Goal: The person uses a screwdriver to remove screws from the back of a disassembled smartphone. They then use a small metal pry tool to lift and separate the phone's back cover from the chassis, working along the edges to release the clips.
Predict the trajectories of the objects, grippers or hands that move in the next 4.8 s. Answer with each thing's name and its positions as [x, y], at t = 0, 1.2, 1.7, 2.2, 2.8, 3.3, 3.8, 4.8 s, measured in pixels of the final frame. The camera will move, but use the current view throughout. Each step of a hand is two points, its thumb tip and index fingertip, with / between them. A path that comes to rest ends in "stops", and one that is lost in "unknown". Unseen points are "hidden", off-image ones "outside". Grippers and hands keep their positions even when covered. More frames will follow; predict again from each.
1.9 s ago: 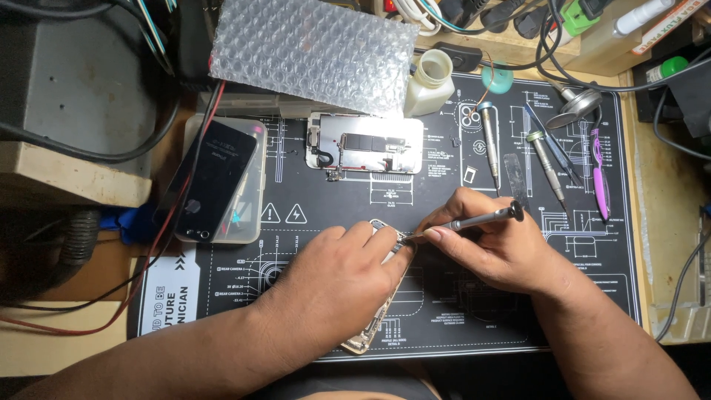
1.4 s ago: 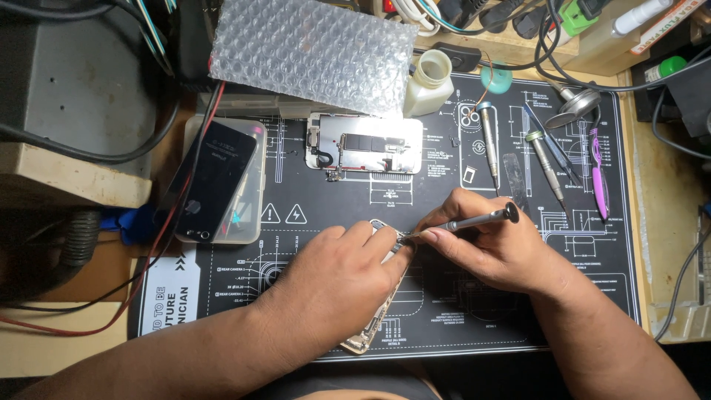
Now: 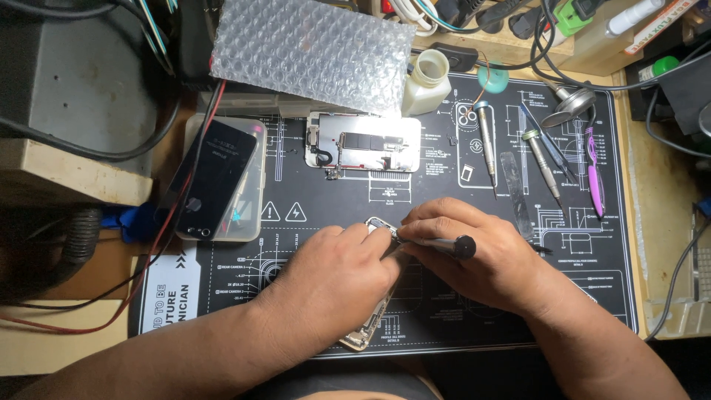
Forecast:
silver screwdriver with black cap: [431, 243] [436, 244] [420, 241] [421, 235] [511, 213] [532, 193] [540, 189] [539, 196]
left hand: [369, 268]/[373, 278] [400, 259]/[380, 269] [372, 268]/[381, 270] [376, 272]/[379, 277] [374, 268]/[406, 250] [364, 268]/[405, 249] [364, 267]/[406, 249] [417, 272]/[401, 278]
right hand: [410, 249]/[402, 233] [412, 269]/[426, 247] [410, 254]/[423, 232] [409, 252]/[427, 216] [470, 230]/[541, 143] [505, 205]/[509, 198] [509, 201]/[515, 191] [504, 203]/[517, 198]

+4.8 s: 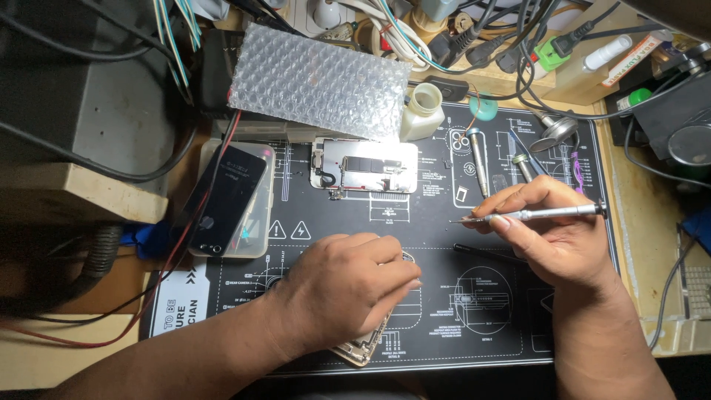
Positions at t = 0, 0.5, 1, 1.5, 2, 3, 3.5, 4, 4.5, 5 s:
silver screwdriver with black cap: [528, 214] [522, 219] [508, 220] [475, 219] [476, 215] [478, 218] [484, 218] [465, 232] [460, 237] [460, 235]
right hand: [496, 221]/[507, 216] [492, 226]/[504, 219] [482, 231]/[488, 219] [461, 226]/[462, 220] [460, 223]/[461, 218] [462, 227]/[467, 219] [469, 227]/[475, 217] [437, 243]/[439, 242] [436, 247]/[439, 248] [437, 244]/[439, 248]

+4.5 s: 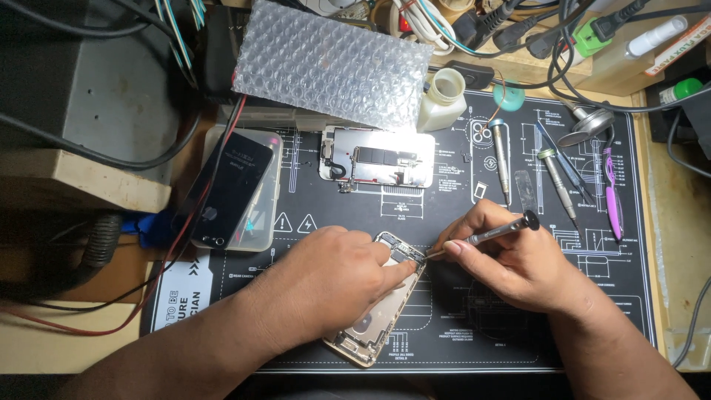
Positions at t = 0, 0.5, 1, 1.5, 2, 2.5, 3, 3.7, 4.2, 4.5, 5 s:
silver screwdriver with black cap: [480, 239] [479, 237] [471, 266] [440, 265] [450, 263] [447, 264] [589, 200] [528, 216] [488, 208] [486, 207] [459, 232]
gold open phone chassis: [375, 300] [376, 300] [377, 298] [375, 300] [374, 300] [373, 297] [377, 301] [369, 283] [356, 284] stops
left hand: [382, 280]/[400, 271] [376, 273]/[401, 269] [366, 280]/[396, 273] [380, 271]/[397, 270] [384, 273]/[406, 265] [394, 275]/[399, 271] [432, 307]/[376, 243] [373, 321]/[407, 267] [344, 326]/[386, 253] [328, 308]/[365, 249] [324, 306]/[360, 251]
right hand: [452, 248]/[455, 249] [454, 246]/[456, 249] [444, 274]/[452, 262] [437, 281]/[452, 256] [461, 268]/[463, 242] [446, 274]/[450, 253] [538, 210]/[539, 204] [496, 229]/[486, 225] [464, 218]/[457, 208] [462, 216]/[453, 208] [438, 235]/[424, 222]

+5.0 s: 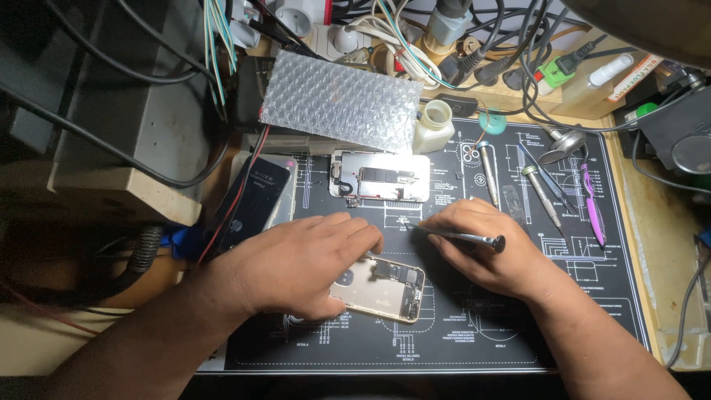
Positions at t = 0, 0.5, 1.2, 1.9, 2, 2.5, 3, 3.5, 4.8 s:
silver screwdriver with black cap: [455, 236] [455, 234] [466, 227] [463, 230] [466, 229] [464, 229] [473, 228] [470, 239] [448, 267]
left hand: [338, 307]/[369, 256] [338, 307]/[367, 256] [401, 233]/[400, 226] [403, 233]/[398, 236] [402, 231]/[398, 235] [401, 230]/[396, 235] [402, 230]/[397, 229] [402, 230]/[405, 227] [372, 296]/[361, 283]
right hand: [437, 239]/[425, 229] [434, 239]/[424, 227] [442, 231]/[432, 228] [440, 235]/[430, 229] [442, 235]/[432, 229] [440, 234]/[430, 226] [446, 234]/[438, 224] [444, 240]/[433, 233] [434, 277]/[421, 264]

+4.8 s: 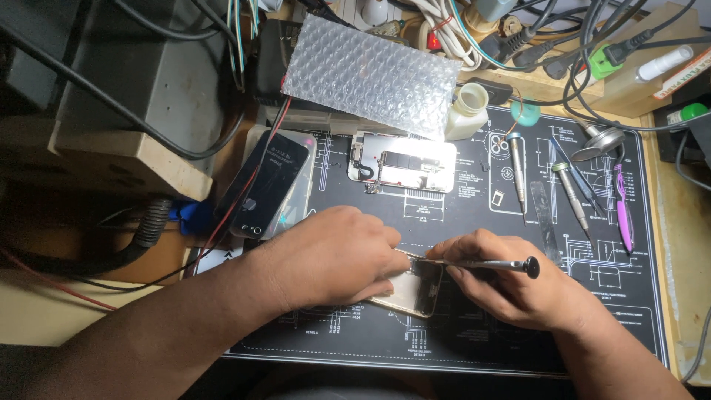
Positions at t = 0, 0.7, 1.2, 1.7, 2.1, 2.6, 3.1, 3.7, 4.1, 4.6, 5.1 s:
silver screwdriver with black cap: [474, 264] [464, 269] [446, 269] [443, 268] [444, 263] [441, 263] [465, 244] [551, 199] [588, 187] [585, 188] [543, 199]
left hand: [388, 289]/[377, 274] [396, 277]/[373, 276] [396, 275]/[371, 279] [390, 279]/[376, 278] [397, 280]/[376, 278] [394, 281]/[376, 277] [397, 283]/[385, 275] [391, 281]/[381, 273] [391, 282]/[382, 272] [376, 314]/[386, 270] [379, 306]/[408, 258]
right hand: [458, 274]/[445, 259] [449, 278]/[436, 262] [427, 274]/[428, 252] [452, 280]/[460, 257] [446, 271]/[462, 255] [448, 268]/[461, 248] [462, 258]/[522, 222] [523, 217]/[518, 202] [560, 198]/[552, 195] [553, 202]/[549, 192] [513, 206]/[510, 197]

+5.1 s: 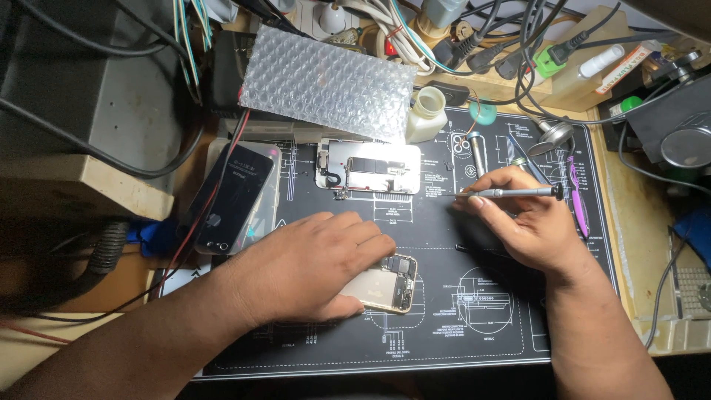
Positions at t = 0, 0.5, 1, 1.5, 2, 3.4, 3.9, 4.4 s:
silver screwdriver with black cap: [503, 193] [510, 215] [507, 211] [513, 204] [507, 209] [460, 247] stops
left hand: [354, 310]/[379, 260] [356, 310]/[366, 261] [357, 311]/[366, 260] [353, 309]/[369, 259] [356, 307]/[378, 252] [359, 301]/[368, 252] stops
right hand: [477, 201]/[473, 193] [484, 227]/[483, 230] [481, 223]/[481, 221] [490, 218]/[493, 212] [484, 217]/[493, 216] [439, 264]/[443, 256] stops

